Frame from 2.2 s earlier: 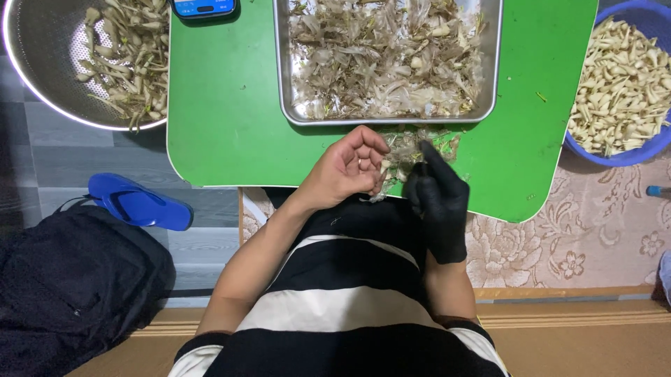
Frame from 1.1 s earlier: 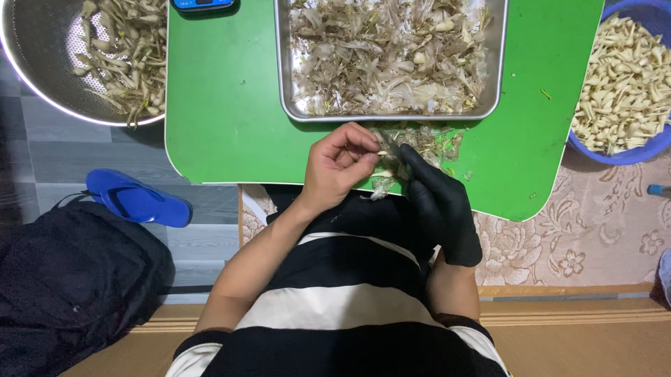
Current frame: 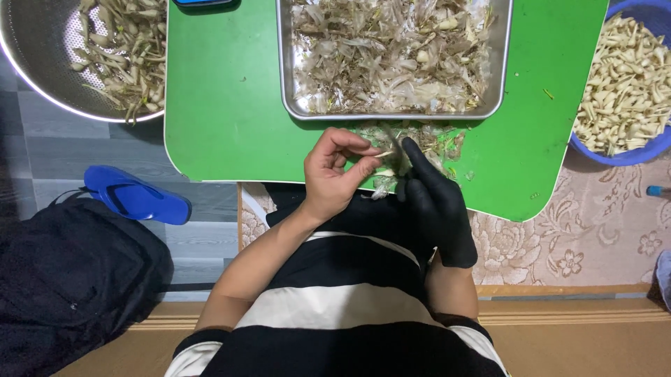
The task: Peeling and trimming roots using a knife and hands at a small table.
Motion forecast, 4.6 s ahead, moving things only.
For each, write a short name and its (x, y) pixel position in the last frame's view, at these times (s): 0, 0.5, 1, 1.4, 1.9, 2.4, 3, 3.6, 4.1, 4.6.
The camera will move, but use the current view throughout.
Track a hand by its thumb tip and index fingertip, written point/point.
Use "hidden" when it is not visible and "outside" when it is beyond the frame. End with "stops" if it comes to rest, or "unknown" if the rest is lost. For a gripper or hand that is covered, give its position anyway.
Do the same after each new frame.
small knife with yellow and black handle: (402, 161) (396, 163) (388, 170) (386, 164) (419, 160) (402, 158) (391, 160) (398, 171) (390, 169) (386, 164)
small white root bulb with thin stem: (383, 154) (379, 155) (375, 152) (380, 150) (385, 146) (383, 150) (375, 153) (377, 151) (371, 149) (369, 156)
left hand: (380, 159)/(365, 143) (378, 158)/(361, 143) (371, 155)/(352, 142) (374, 156)/(349, 134) (376, 154)/(350, 134) (379, 159)/(351, 141) (376, 159)/(349, 145) (374, 155)/(351, 139) (382, 158)/(372, 142) (380, 162)/(372, 153)
right hand: (412, 184)/(408, 144) (405, 185)/(405, 144) (392, 188)/(404, 143) (395, 184)/(392, 148) (422, 179)/(432, 134) (411, 176)/(404, 142) (400, 178)/(390, 147) (404, 188)/(405, 140) (394, 189)/(394, 151) (395, 180)/(393, 155)

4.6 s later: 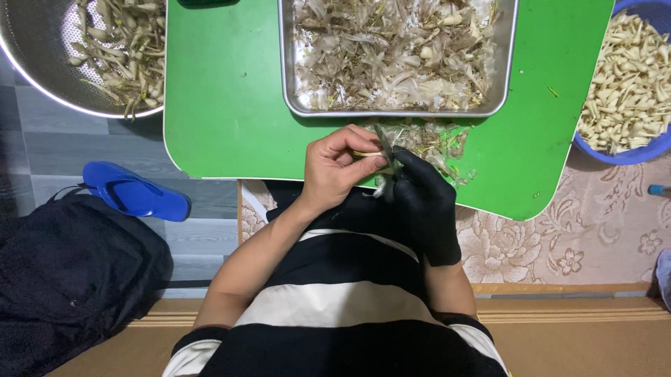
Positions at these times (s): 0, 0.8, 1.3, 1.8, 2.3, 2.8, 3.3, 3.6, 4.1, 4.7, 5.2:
small knife with yellow and black handle: (390, 162) (389, 172) (390, 165) (389, 166) (390, 165) (393, 161) (414, 162) (421, 157) (386, 172) stops
left hand: (385, 160)/(376, 151) (381, 160)/(368, 154) (384, 160)/(373, 156) (383, 158)/(370, 156) (386, 159)/(373, 158) (393, 167)/(382, 162) (390, 165)/(383, 158) (386, 157)/(377, 150) (380, 158)/(371, 139) (381, 161)/(366, 126) (381, 160)/(367, 123)
right hand: (399, 179)/(398, 154) (387, 196)/(390, 156) (391, 188)/(393, 157) (389, 188)/(392, 154) (388, 182)/(397, 155) (388, 178)/(400, 165) (413, 166)/(425, 143) (421, 169)/(427, 143) (390, 193)/(390, 152) (398, 195)/(390, 166) (395, 197)/(391, 161)

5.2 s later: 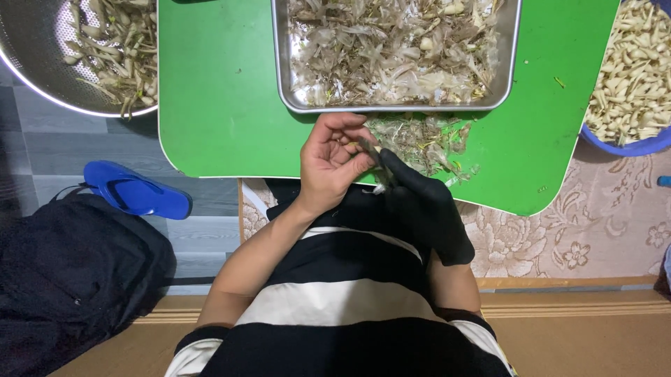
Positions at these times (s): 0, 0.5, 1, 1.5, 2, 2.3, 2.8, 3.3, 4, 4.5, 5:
small knife with yellow and black handle: (382, 169) (382, 168) (380, 168) (380, 166) (381, 163) (412, 156) (413, 150) (397, 171) (399, 159) (467, 126) (455, 137)
small white root bulb with thin stem: (368, 148) (370, 147) (372, 149) (367, 152) (374, 157) (381, 167) (373, 148) (376, 159) (383, 170) (386, 161) (431, 157)
left hand: (376, 155)/(361, 117) (371, 149)/(361, 137) (370, 153)/(355, 147) (369, 155)/(354, 148) (374, 162)/(362, 156) (385, 173)/(371, 167) (379, 158)/(378, 137) (385, 161)/(382, 154) (396, 170)/(392, 167) (393, 162)/(393, 153) (437, 163)/(431, 153)
right hand: (393, 193)/(388, 156) (390, 190)/(390, 146) (384, 193)/(383, 146) (385, 193)/(381, 147) (375, 186)/(386, 152) (410, 169)/(418, 147) (420, 175)/(423, 139) (400, 189)/(398, 152) (400, 175)/(410, 161) (427, 148)/(432, 152) (434, 163)/(437, 157)

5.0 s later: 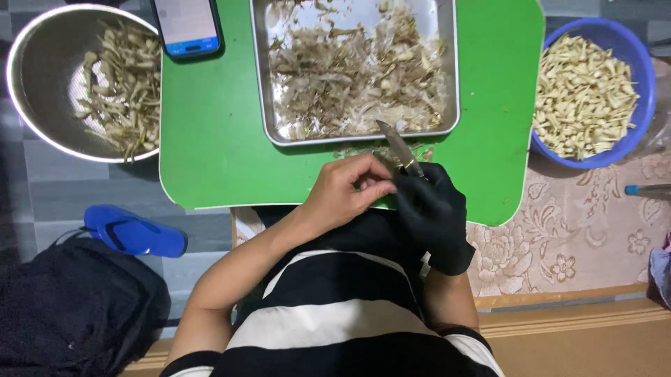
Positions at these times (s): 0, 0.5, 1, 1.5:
small knife with yellow and black handle: (411, 163) (621, 148) (560, 146) (453, 110)
left hand: (396, 184)/(390, 177) (381, 80)/(391, 74) (370, 93)/(376, 78) (379, 102)/(375, 83)
right hand: (397, 186)/(398, 180) (609, 138)/(616, 123) (532, 157)/(539, 140) (419, 137)/(426, 107)

